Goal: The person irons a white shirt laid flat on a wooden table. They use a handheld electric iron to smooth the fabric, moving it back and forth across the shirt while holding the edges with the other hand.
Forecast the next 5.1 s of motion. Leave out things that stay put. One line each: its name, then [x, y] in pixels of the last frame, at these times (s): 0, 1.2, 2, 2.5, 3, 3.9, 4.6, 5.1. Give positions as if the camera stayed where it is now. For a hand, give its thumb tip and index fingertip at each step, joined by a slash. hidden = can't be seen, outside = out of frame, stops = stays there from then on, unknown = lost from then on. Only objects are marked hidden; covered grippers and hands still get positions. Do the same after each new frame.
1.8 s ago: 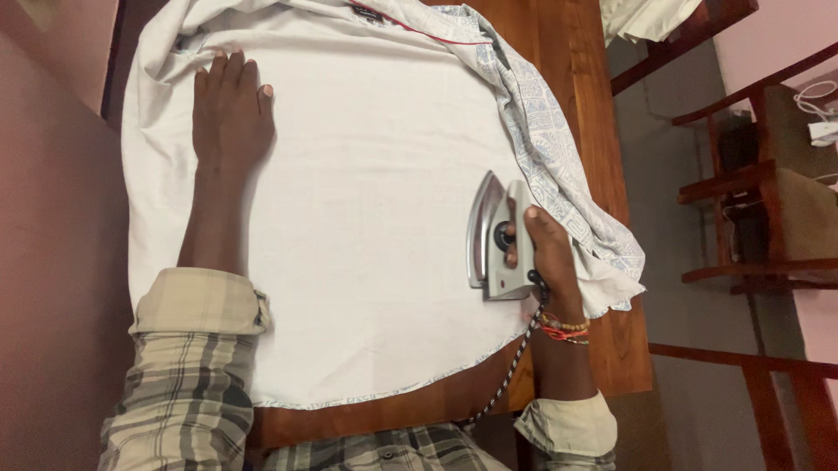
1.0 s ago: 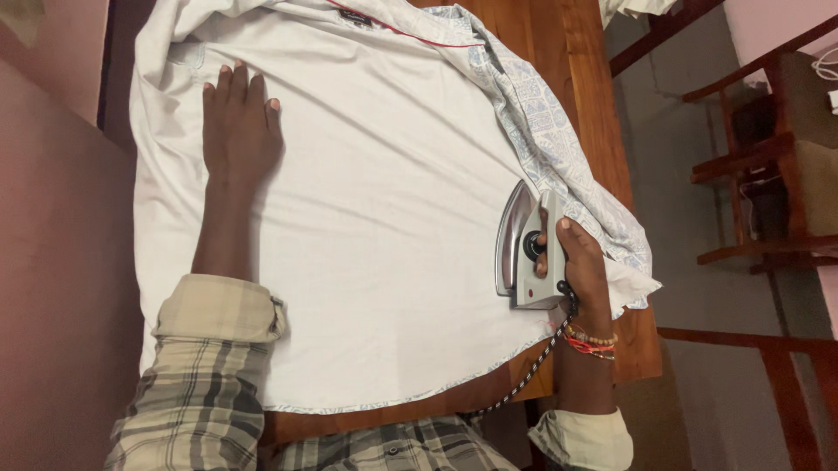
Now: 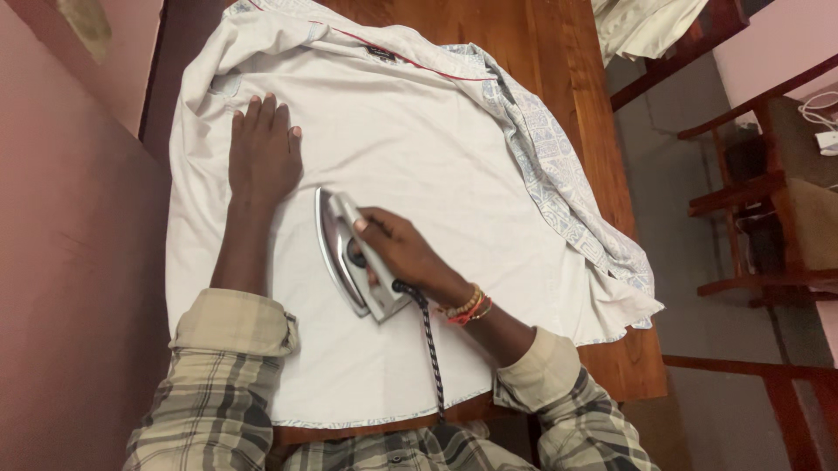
grey electric iron: [357, 258] [510, 219] [402, 302] [423, 321] stops
white shirt with blue pattern: [398, 216] [398, 216] [398, 216] [398, 216] [406, 231] [416, 209] [444, 221] [443, 230]
left hand: [297, 131]/[282, 106] [294, 127]/[280, 102] [293, 128]/[278, 102] [293, 122]/[279, 96] [296, 89]/[280, 64] [318, 75]/[312, 49] [338, 309]/[317, 255] [341, 342]/[316, 280]
right hand: [359, 221]/[347, 222] [527, 193]/[512, 194] [388, 351]/[392, 330] [440, 368]/[440, 331] [478, 105]/[475, 99] [493, 131]/[496, 110] [525, 271]/[544, 231] [526, 287]/[545, 245]

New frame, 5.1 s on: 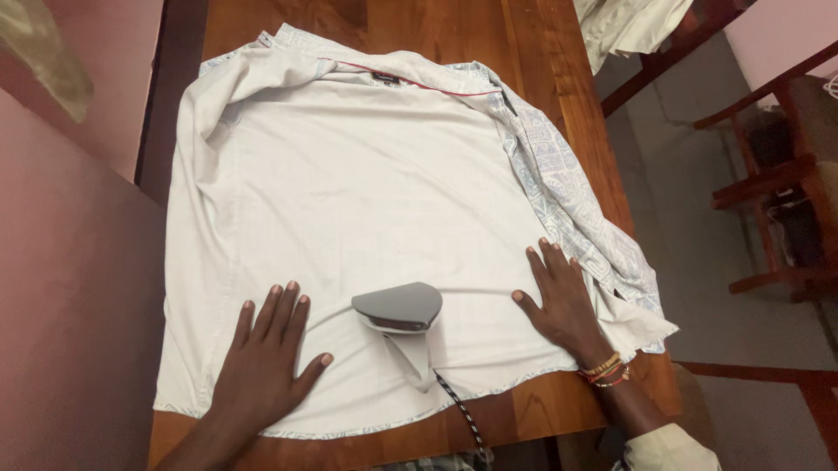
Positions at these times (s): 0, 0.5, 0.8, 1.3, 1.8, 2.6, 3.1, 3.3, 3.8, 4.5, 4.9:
grey electric iron: [401, 326] [401, 326] [399, 328] [411, 293] [376, 258] [318, 291] [398, 253] [430, 240] [511, 220] [403, 275] [320, 315]
white shirt with blue pattern: [390, 238] [370, 251] stops
left hand: [326, 357]/[300, 298] [352, 365]/[336, 310] [376, 374]/[351, 324] [378, 389]/[355, 334] [318, 324]/[297, 278] [274, 142]/[270, 138] [294, 155]/[265, 124] stops
right hand: [515, 293]/[533, 250] [441, 396]/[444, 340] [391, 395]/[404, 341] [438, 327]/[426, 327] [374, 236]/[377, 259] [304, 253]/[309, 272] [402, 218]/[401, 213] [438, 205]/[435, 201] [532, 184]/[524, 186] [406, 246]/[404, 228] [311, 291]/[312, 272]

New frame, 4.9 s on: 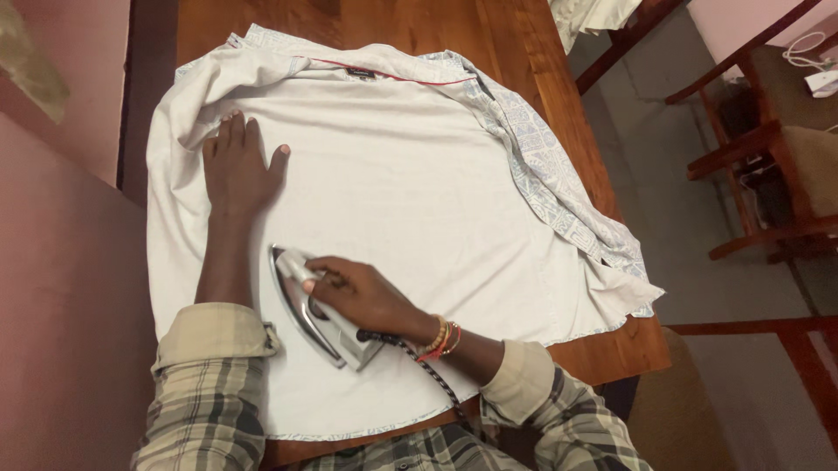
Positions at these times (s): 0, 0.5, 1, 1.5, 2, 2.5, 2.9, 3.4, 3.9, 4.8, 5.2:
grey electric iron: [319, 309] [408, 261] [475, 236] [473, 217] [353, 209] [420, 174] [463, 154] [445, 169] [376, 186] [422, 157] [472, 144]
left hand: [283, 150]/[248, 119] [284, 150]/[248, 119] [285, 149]/[249, 120] [295, 149]/[281, 123] [298, 151]/[298, 130] [297, 151]/[295, 130] [312, 137]/[313, 114] [362, 80]/[363, 71] [327, 84]/[333, 73] [300, 124]/[284, 98] [303, 125]/[286, 99]
right hand: [308, 286]/[307, 266] [409, 232]/[404, 228] [489, 203]/[479, 205] [482, 182]/[478, 181] [343, 171]/[342, 173] [422, 132]/[418, 140] [477, 111]/[469, 124] [450, 132]/[443, 135] [366, 150]/[362, 149] [426, 113]/[422, 122] [486, 102]/[478, 115]

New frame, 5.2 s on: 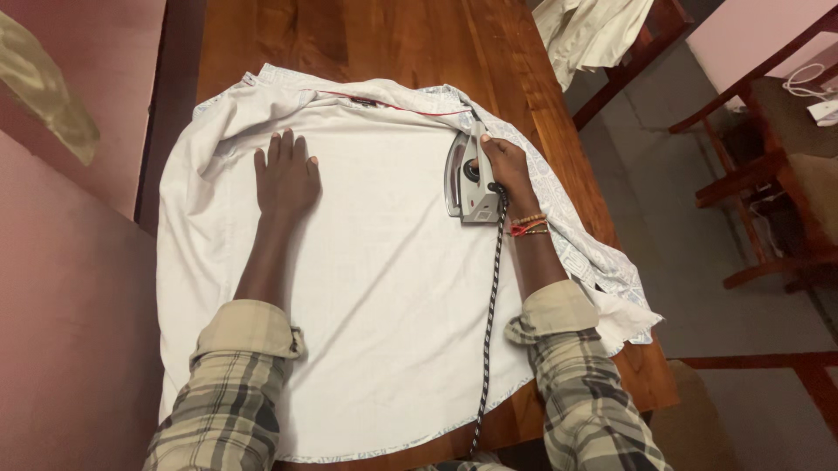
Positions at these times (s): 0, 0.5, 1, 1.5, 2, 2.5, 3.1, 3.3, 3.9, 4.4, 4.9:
grey electric iron: [471, 177] [386, 228] [363, 211] [469, 196] [396, 209] [321, 241] [368, 246] [382, 246] [443, 249] [326, 222] [300, 251]
left hand: [313, 161]/[298, 138] [311, 157]/[305, 142] [307, 158]/[304, 143] [308, 158]/[303, 141] [353, 160]/[348, 152] [328, 208]/[321, 184] [376, 213]/[369, 194] [390, 214]/[382, 199] [464, 218]/[465, 200] [332, 183]/[322, 165] [296, 207]/[288, 195]
right hand: [484, 138]/[476, 150] [380, 188]/[377, 191] [358, 172]/[355, 178] [486, 157]/[477, 169] [413, 173]/[405, 176] [333, 227]/[316, 207] [382, 228]/[363, 217] [420, 237]/[408, 230] [507, 272]/[511, 253] [508, 277]/[519, 249] [414, 188]/[425, 162]

